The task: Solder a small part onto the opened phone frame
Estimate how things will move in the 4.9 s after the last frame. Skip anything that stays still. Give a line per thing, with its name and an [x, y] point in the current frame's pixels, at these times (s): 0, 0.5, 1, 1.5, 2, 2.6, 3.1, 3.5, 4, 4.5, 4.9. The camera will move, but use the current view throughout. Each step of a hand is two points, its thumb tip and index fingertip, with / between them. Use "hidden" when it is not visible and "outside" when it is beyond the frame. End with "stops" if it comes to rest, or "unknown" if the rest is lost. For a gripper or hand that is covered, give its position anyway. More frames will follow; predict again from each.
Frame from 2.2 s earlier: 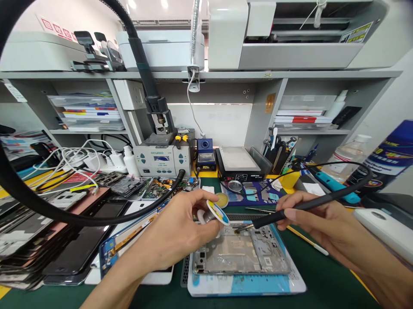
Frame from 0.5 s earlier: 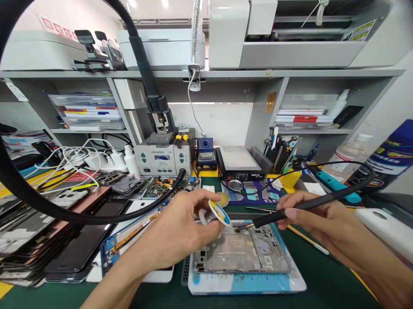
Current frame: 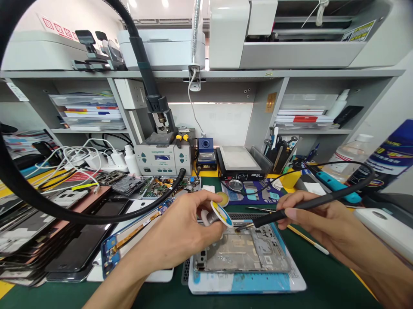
solder wire spool with blue and yellow label: [220, 215] [220, 215] [220, 215] [221, 215] [221, 216] [224, 217] [225, 217] [227, 218] [229, 218] [231, 218] [224, 211]
left hand: [222, 223]/[228, 203] [221, 224]/[227, 203] [223, 222]/[229, 203] [224, 223]/[229, 200] [225, 223]/[228, 201] [226, 224]/[230, 205] [229, 225]/[234, 206] [230, 226]/[234, 209] [232, 227]/[238, 208] [233, 227]/[239, 207] [230, 218]/[230, 200]

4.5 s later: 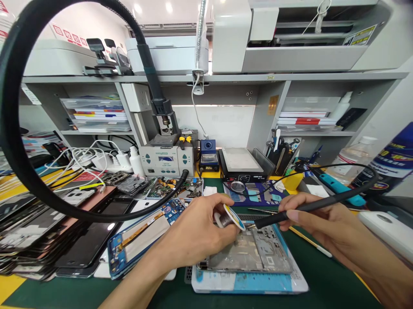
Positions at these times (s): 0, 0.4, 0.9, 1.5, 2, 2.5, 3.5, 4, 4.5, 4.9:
black soldering iron: [297, 211] [297, 210] [294, 208] [293, 206] [293, 206] [296, 206] [313, 225] [310, 219] [305, 212] [296, 209]
solder wire spool with blue and yellow label: [233, 218] [227, 211] [225, 210] [226, 210] [225, 210] [226, 212] [225, 212] [224, 211] stops
left hand: [235, 227]/[241, 208] [232, 218]/[232, 201] [230, 217]/[232, 202] [232, 218]/[232, 204] [231, 217]/[232, 204] [231, 218]/[232, 204] [229, 218]/[230, 205] [229, 217]/[230, 203] stops
right hand: [285, 209]/[283, 208] [288, 207]/[287, 210] [288, 205]/[287, 208] [281, 199]/[280, 205] [283, 201]/[283, 204] [288, 206]/[289, 202] [303, 228]/[323, 237] [302, 223]/[302, 218] [293, 209]/[292, 205] [287, 203]/[284, 203]

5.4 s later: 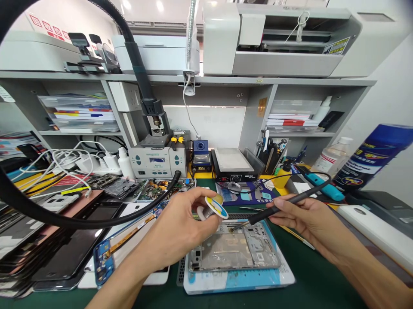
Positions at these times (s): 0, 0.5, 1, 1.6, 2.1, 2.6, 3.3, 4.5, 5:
black soldering iron: [283, 204] [281, 204] [281, 205] [280, 205] [282, 206] [282, 206] [284, 205] [292, 211] [287, 209]
solder wire spool with blue and yellow label: [215, 209] [215, 209] [216, 209] [216, 209] [216, 209] [216, 209] [213, 207] [208, 176] [209, 179]
left hand: [221, 214]/[222, 203] [220, 215]/[221, 204] [221, 215]/[223, 205] [221, 216]/[222, 202] [220, 216]/[222, 203] [220, 217]/[222, 204] [221, 214]/[223, 201] [213, 179]/[208, 173] [222, 182]/[218, 175]
right hand: [273, 200]/[272, 200] [272, 198]/[272, 200] [272, 199]/[272, 201] [271, 198]/[271, 200] [275, 199]/[274, 199] [274, 198]/[272, 200] [274, 198]/[273, 201] [285, 198]/[284, 204] [280, 194]/[282, 202]

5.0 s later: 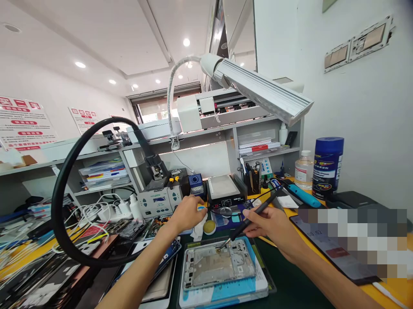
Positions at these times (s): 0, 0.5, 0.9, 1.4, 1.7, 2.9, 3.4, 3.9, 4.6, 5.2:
black soldering iron: [248, 221] [228, 208] [237, 208] [245, 211] [245, 210] [242, 210] [241, 212] stops
metal tweezers: [255, 230] [255, 230] [255, 230] [238, 219] [228, 212] [193, 228] [196, 242] [198, 245] stops
left hand: [208, 208]/[206, 203] [219, 203]/[220, 203] [215, 214]/[211, 216] [240, 228]/[238, 222] [230, 209]/[225, 210] [193, 221]/[194, 228] [191, 229]/[194, 235] [194, 234]/[198, 235] [195, 237]/[199, 237] [195, 236]/[199, 239]
right hand: [240, 209]/[247, 216] [219, 201]/[225, 206] [229, 199]/[234, 206] [237, 201]/[242, 208] [236, 202]/[241, 208] [235, 201]/[239, 209] [233, 204]/[239, 211] [234, 204]/[239, 209] [230, 203]/[238, 210] [230, 205]/[237, 211]

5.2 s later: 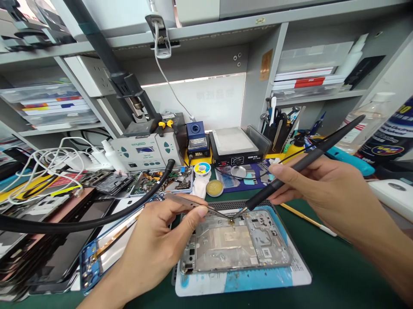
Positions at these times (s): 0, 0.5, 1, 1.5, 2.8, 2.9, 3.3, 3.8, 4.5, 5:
left hand: [201, 210]/[208, 215] [200, 215]/[208, 218] [201, 217]/[209, 222] [200, 218]/[210, 217] [200, 219]/[209, 223] stops
right hand: [268, 168]/[274, 178] [268, 171]/[275, 182] [269, 172]/[275, 181] [268, 174]/[278, 184] [271, 172]/[281, 182] [272, 172]/[282, 183] [272, 174]/[280, 184] [272, 172]/[279, 182] [272, 172]/[279, 181] [270, 171]/[276, 179]

